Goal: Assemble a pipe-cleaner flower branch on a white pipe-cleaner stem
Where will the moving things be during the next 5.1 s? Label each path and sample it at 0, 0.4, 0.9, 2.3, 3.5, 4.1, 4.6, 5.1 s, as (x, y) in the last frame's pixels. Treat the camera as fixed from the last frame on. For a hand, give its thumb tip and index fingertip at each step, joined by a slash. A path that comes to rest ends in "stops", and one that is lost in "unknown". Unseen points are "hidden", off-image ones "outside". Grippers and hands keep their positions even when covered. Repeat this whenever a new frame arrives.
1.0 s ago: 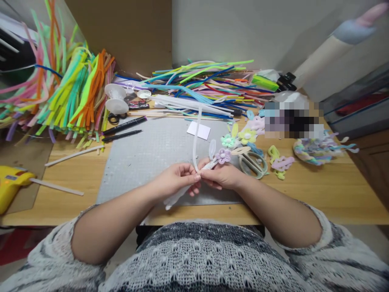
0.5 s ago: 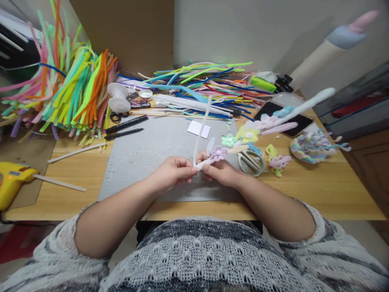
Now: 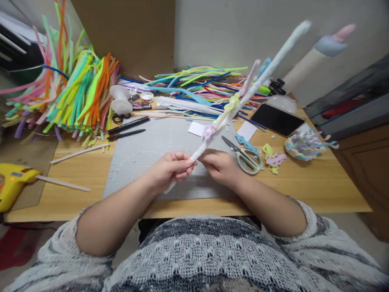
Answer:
pastel pipe-cleaner flower branch with white stem: (229, 114) (227, 124) (236, 135) (239, 132) (207, 90) (215, 95) (215, 97) (211, 97)
white pipe cleaner: (197, 146) (191, 161) hidden (184, 143) (188, 146) (192, 146) stops
left hand: (195, 163)/(195, 167) (188, 158)/(189, 159) (186, 161)/(189, 160) (182, 154)/(185, 155) (187, 151)/(183, 148) (190, 153)/(194, 156) stops
right hand: (203, 162)/(193, 162) (196, 167)/(194, 168) (183, 140)/(193, 153) (186, 135)/(190, 143) (188, 150)/(183, 150) (191, 146)/(192, 149) (195, 143)/(200, 149) (192, 145)/(196, 151)

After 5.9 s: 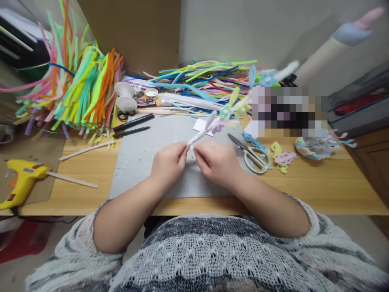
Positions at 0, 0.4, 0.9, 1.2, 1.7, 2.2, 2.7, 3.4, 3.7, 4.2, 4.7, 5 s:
pastel pipe-cleaner flower branch with white stem: (231, 112) (242, 126) (227, 96) (210, 88) (219, 88) (239, 125) (242, 103) (215, 85) (235, 122) (242, 125) (229, 86) (223, 80)
white pipe cleaner: (193, 147) (191, 144) (189, 140) (187, 137) (190, 142) (186, 138) (180, 134) (191, 144) hidden hidden hidden hidden
left hand: (189, 151)/(192, 153) (190, 154)/(193, 149) (183, 143)/(183, 139) (186, 140)/(186, 140) (189, 144)/(185, 143) (186, 150)/(186, 152) (184, 147)/(186, 143) (191, 144)/(185, 145) (188, 151)/(189, 152) (189, 154)/(194, 147) (189, 143)/(186, 141) (192, 145)/(189, 141)
right hand: (198, 153)/(195, 156) (192, 137)/(199, 147) (207, 152)/(198, 152) (195, 146)/(190, 136) (197, 149)/(194, 154) (191, 140)/(195, 145) (199, 148)/(189, 150) (196, 150)/(191, 154) (194, 150)/(194, 154) (191, 136)/(195, 144) (196, 148)/(193, 142) (195, 142)/(190, 144)

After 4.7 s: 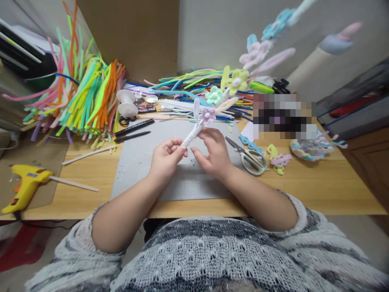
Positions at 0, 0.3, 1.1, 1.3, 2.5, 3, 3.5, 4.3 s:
pastel pipe-cleaner flower branch with white stem: (223, 93) (218, 88) (231, 124) (238, 130) (197, 91) (196, 92) (196, 87) (167, 74)
left hand: (188, 146)/(185, 145) (191, 148)/(188, 144) (185, 154)/(187, 152) (187, 156)/(187, 157) (189, 147)/(187, 149) (192, 149)/(189, 146) (192, 149)/(187, 147) (176, 140)/(170, 140)
right hand: (194, 151)/(191, 145) (194, 145)/(189, 147) (191, 151)/(192, 153) (191, 144)/(194, 147) (191, 147)/(189, 146) (190, 151)/(187, 153) (190, 153)/(189, 160) (187, 106)/(186, 103)

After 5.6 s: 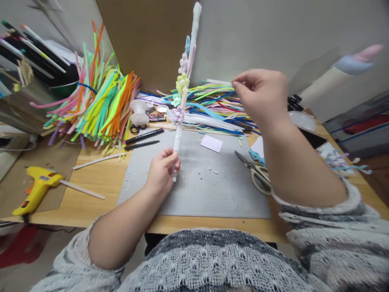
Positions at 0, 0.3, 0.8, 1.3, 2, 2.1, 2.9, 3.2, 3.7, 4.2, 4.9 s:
pastel pipe-cleaner flower branch with white stem: (182, 96) (186, 96) (181, 93) (204, 92) (216, 104) (212, 107) (193, 99) (214, 94) (208, 100) (194, 104) (197, 100)
white pipe cleaner: (232, 83) (224, 140) (207, 169) (207, 168) (210, 160) (208, 159) (248, 186) (251, 188) (254, 188) (257, 188) (210, 165)
left hand: (180, 154)/(176, 153) (182, 154)/(178, 153) (185, 153)/(184, 154) (192, 159)/(185, 161) (199, 166)/(195, 164) (201, 167)/(197, 165) (204, 165)/(194, 161) (214, 161)/(205, 158) (219, 160)/(213, 164) (211, 161)/(209, 165) (215, 160)/(208, 164)
right hand: (236, 84)/(231, 87) (232, 145)/(223, 142) (214, 174)/(206, 173) (210, 171)/(204, 170) (210, 161)/(210, 162) (209, 159)/(209, 161) (195, 174)/(196, 173) (204, 172)/(201, 174) (215, 175)/(208, 177) (211, 167)/(208, 171) (219, 175)/(217, 182)

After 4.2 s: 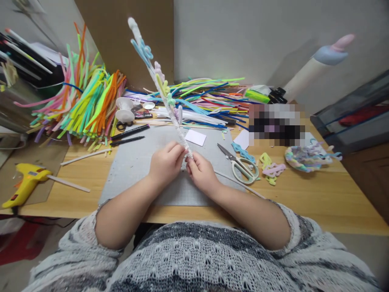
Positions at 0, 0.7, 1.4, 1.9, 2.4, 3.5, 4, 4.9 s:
pastel pipe-cleaner flower branch with white stem: (167, 99) (164, 95) (167, 89) (168, 94) (170, 95) (161, 99) (164, 102) (169, 102)
white pipe cleaner: (227, 177) (182, 156) (182, 163) (201, 169) (222, 176) hidden hidden hidden
left hand: (186, 153)/(185, 157) (185, 151)/(182, 156) (187, 150)/(182, 155) (190, 158)/(189, 160) (188, 151)/(182, 154) (187, 160)/(187, 161) (185, 151)/(181, 154) (185, 141)/(187, 142)
right hand: (187, 158)/(186, 163) (189, 165)/(189, 171) (188, 155)/(185, 163) (185, 168)/(189, 172) (187, 156)/(185, 164) (187, 168)/(194, 175) (183, 162)/(185, 162) (181, 165)/(176, 165)

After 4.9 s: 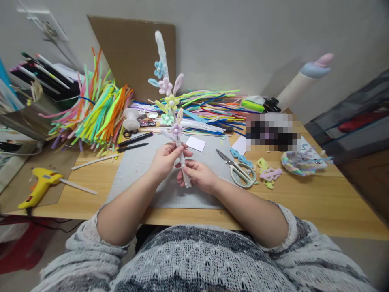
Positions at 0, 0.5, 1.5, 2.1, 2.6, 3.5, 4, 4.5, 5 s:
pastel pipe-cleaner flower branch with white stem: (172, 113) (175, 117) (171, 103) (188, 102) (191, 108) (192, 108) (198, 109) (205, 113) (212, 115)
left hand: (186, 147)/(188, 148) (191, 148)/(190, 151) (192, 146)/(191, 143) (191, 153)/(193, 146) (193, 156)/(196, 148) (195, 157)/(196, 146) (194, 160)/(199, 149) (195, 164)/(200, 153) (192, 164)/(201, 154)
right hand: (182, 168)/(178, 169) (181, 168)/(182, 172) (185, 163)/(183, 162) (187, 160)/(187, 166) (189, 159)/(185, 167) (187, 160)/(188, 169) (189, 163)/(188, 170) (190, 166)/(186, 171) (189, 167)/(188, 173)

